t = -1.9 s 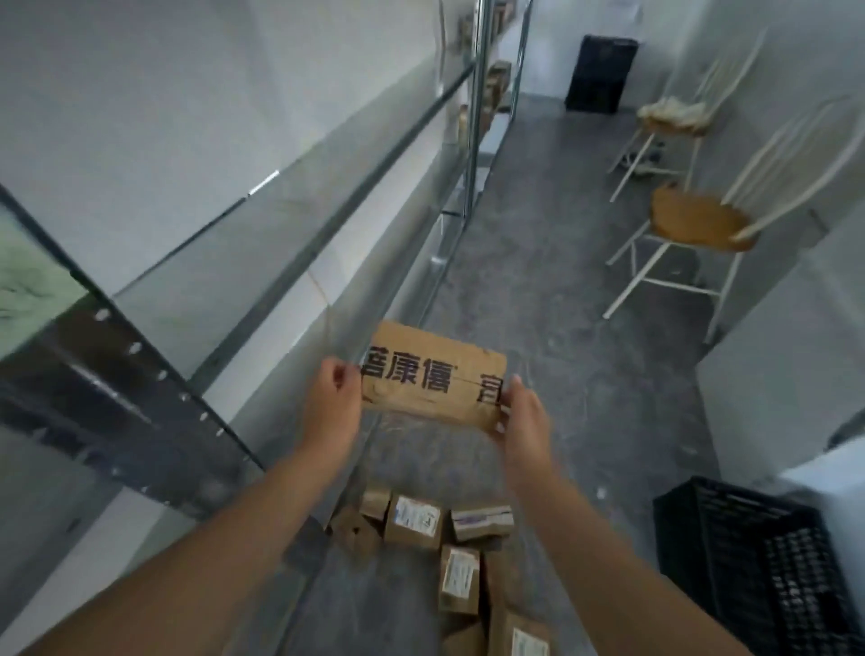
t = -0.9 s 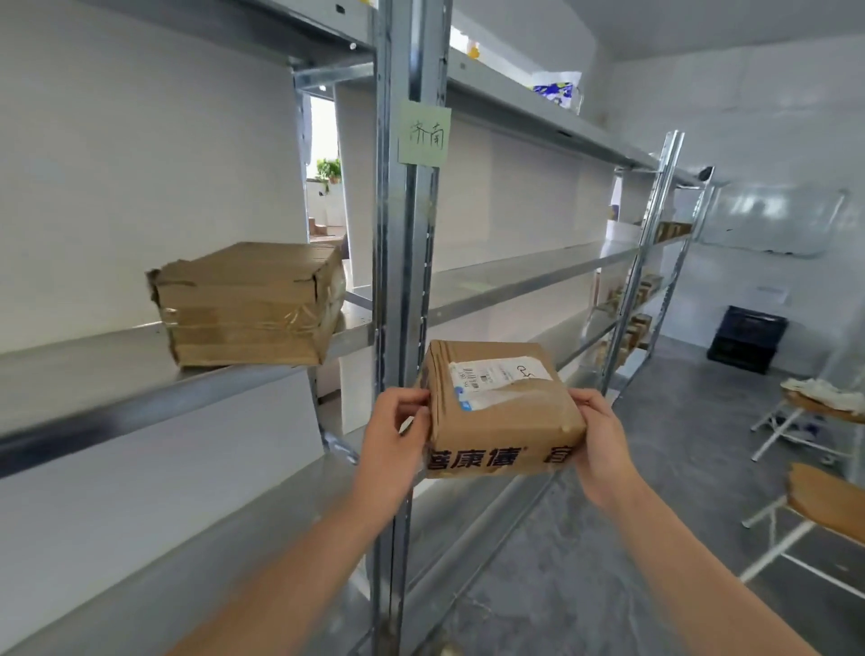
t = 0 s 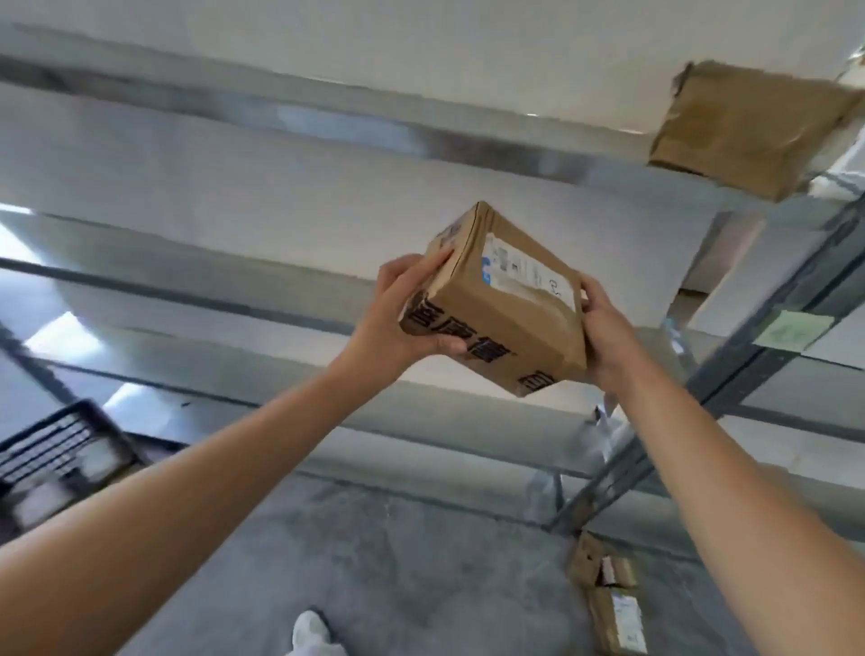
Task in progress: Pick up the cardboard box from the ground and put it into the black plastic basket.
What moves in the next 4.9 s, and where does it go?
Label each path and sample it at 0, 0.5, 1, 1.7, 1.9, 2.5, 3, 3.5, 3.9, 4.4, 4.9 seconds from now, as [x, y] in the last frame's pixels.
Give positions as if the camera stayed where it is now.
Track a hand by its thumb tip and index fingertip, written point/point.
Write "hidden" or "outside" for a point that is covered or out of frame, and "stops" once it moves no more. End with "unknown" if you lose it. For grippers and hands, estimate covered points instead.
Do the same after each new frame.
square cardboard box with black Chinese print and label marked 0.5: [497, 299] outside outside outside outside outside [7, 472] [4, 488] outside hidden hidden
left hand: [464, 353]/[446, 257] outside outside outside outside outside outside [15, 512]/outside outside outside outside
right hand: [562, 302]/[559, 273] [105, 261]/[97, 273] outside outside outside outside [42, 471]/[42, 464] [45, 489]/[48, 482] outside outside outside

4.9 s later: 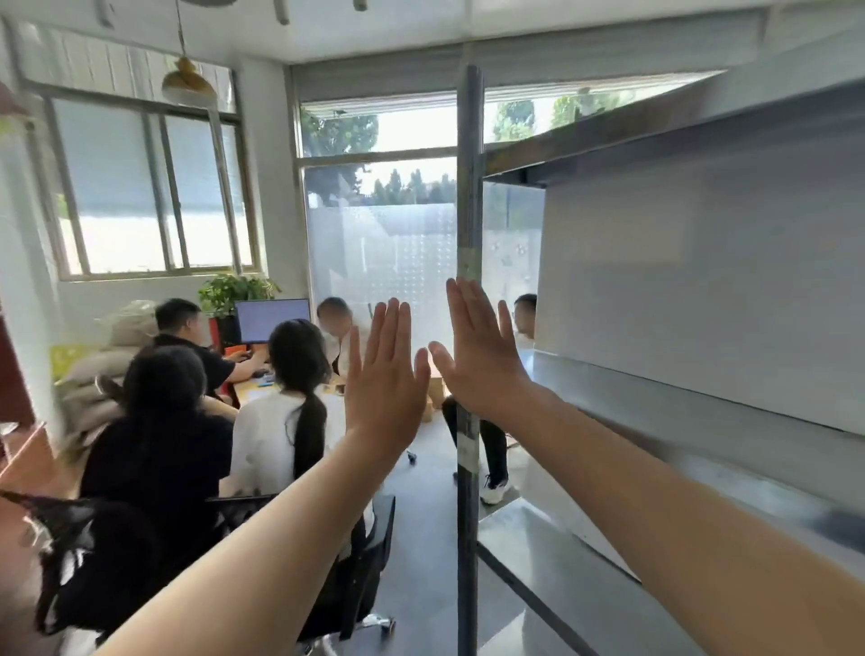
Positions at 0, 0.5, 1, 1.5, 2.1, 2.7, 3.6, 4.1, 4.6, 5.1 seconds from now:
left hand: [418, 350]/[396, 306] [525, 416]/[506, 353] unknown
right hand: [434, 337]/[456, 276] [536, 427]/[569, 351] unknown

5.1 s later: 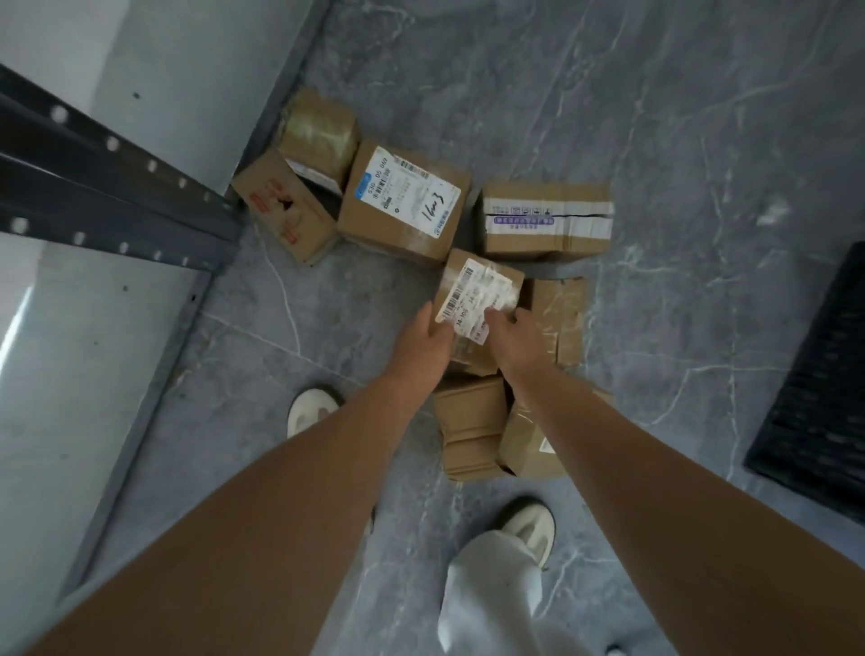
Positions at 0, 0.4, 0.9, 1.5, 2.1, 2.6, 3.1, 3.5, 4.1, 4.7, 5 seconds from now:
small cardboard box with white barcode label: [476, 304] [536, 188] hidden hidden hidden hidden hidden hidden hidden hidden hidden
left hand: [450, 317]/[454, 306] [520, 177]/[468, 94] unknown
right hand: [488, 312]/[500, 315] [597, 182]/[615, 188] unknown

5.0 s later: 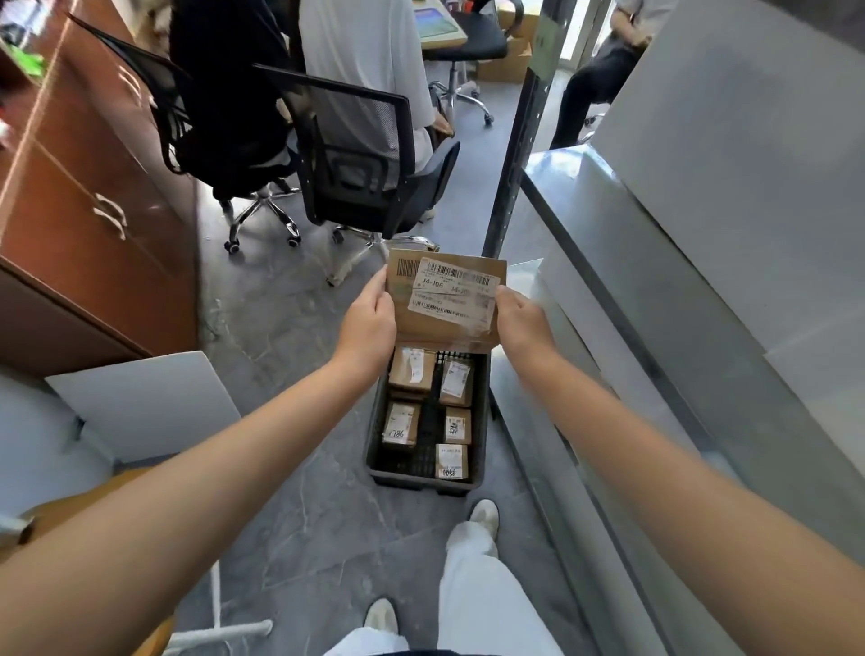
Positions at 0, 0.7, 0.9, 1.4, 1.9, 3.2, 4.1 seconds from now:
small cardboard box with white barcode label: [445, 300] [448, 300] [437, 339] [415, 417] [412, 444] [400, 401] hidden
left hand: [383, 291]/[399, 261] [406, 325]/[409, 311] [416, 356]/[413, 341] [397, 416]/[395, 415] [391, 442]/[392, 440] [395, 321]/[382, 300] outside
right hand: [504, 286]/[476, 299] [475, 320]/[471, 320] [465, 355]/[464, 356] [439, 413]/[437, 421] [432, 447]/[431, 452] [409, 329]/[414, 305] outside

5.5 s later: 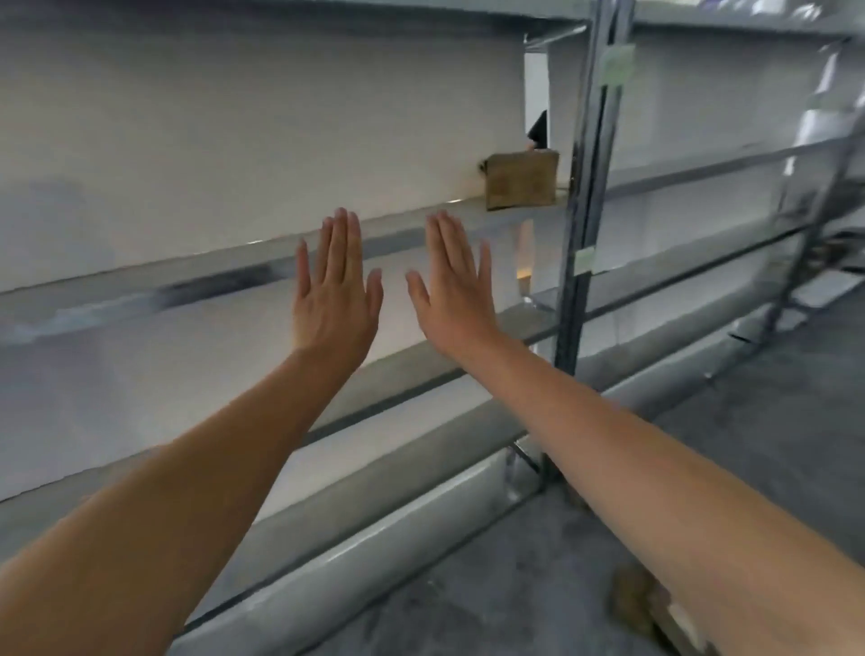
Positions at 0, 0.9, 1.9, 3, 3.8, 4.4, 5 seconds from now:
oblong cardboard box with white and purple tape: hidden [685, 533] [685, 533] [686, 532] [766, 369] [724, 285] [493, 350]
left hand: [375, 268]/[343, 215] [707, 333]/[704, 302] [776, 345]/[764, 322] [667, 510]/[670, 525] [730, 365]/[745, 365] [679, 282]/[684, 293] [480, 387]/[461, 368]
right hand: [413, 269]/[436, 215] [770, 348]/[810, 323] [821, 362]/[838, 346] [712, 531]/[712, 539] [809, 362]/[799, 366] [761, 274]/[767, 286] [532, 339]/[523, 320]

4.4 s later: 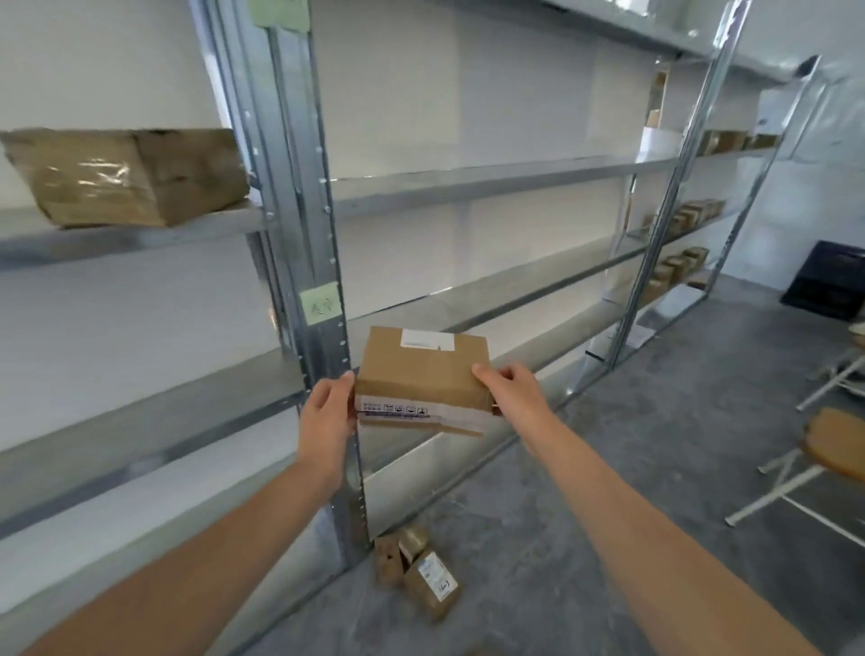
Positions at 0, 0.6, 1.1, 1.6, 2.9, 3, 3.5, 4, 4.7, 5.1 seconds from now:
oblong cardboard box with white and purple tape: [423, 380] outside outside outside hidden hidden hidden outside outside outside
left hand: [350, 376]/[361, 393] outside outside unknown
right hand: [476, 363]/[488, 379] outside outside outside unknown

